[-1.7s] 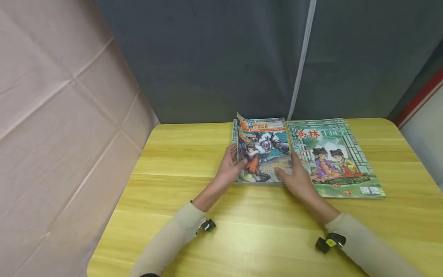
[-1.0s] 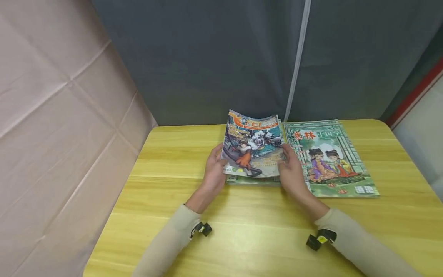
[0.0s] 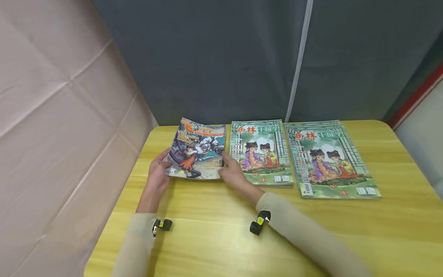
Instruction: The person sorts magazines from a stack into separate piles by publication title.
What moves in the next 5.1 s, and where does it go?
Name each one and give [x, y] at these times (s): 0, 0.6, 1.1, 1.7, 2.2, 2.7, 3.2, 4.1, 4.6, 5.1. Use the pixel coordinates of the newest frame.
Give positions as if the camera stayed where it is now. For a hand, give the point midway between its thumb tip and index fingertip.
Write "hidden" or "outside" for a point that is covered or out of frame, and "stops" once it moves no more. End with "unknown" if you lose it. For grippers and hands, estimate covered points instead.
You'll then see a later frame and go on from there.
green magazine with two girls on the cover: [260, 152] [260, 152] [260, 152] [260, 152] [258, 152] [262, 152] [270, 148] [322, 158] [331, 167] [335, 168]
left hand: [169, 156] [168, 155] [166, 151] [223, 148] [234, 151] [236, 148] [245, 145] [291, 162] [304, 174] [313, 167]
right hand: [221, 161] [213, 160] [231, 143] [280, 147] [282, 151] [285, 150] [298, 145] [355, 151] [367, 160] [368, 159]

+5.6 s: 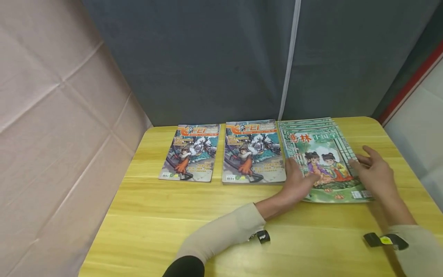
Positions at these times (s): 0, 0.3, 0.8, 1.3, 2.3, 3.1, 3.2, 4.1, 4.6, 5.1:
blue-grey magazine with orange title: [253, 152] [253, 152] [253, 152] [253, 152] [253, 152] [253, 151] [254, 151] [253, 147] [229, 148] [198, 160]
left hand: [305, 165] [305, 166] [304, 162] [282, 148] [226, 150] [222, 148] [223, 147] [227, 149] [199, 151] [170, 157]
right hand: [362, 151] [362, 152] [358, 152] [330, 146] [276, 154] [277, 155] [277, 155] [278, 152] [259, 152] [224, 160]

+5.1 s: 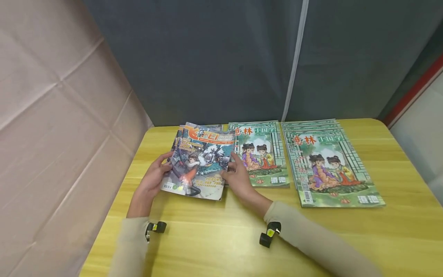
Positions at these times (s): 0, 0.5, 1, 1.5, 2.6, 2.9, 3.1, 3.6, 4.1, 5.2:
blue-grey magazine with orange title: [200, 162] [187, 167] stops
left hand: [171, 159] [160, 165] [161, 163] [170, 166] [191, 156] [217, 155] [230, 156] [233, 153] [230, 147] [237, 153]
right hand: [227, 162] [211, 168] [206, 175] [206, 178] [239, 172] [266, 160] [275, 156] [278, 156] [279, 156] [300, 144]

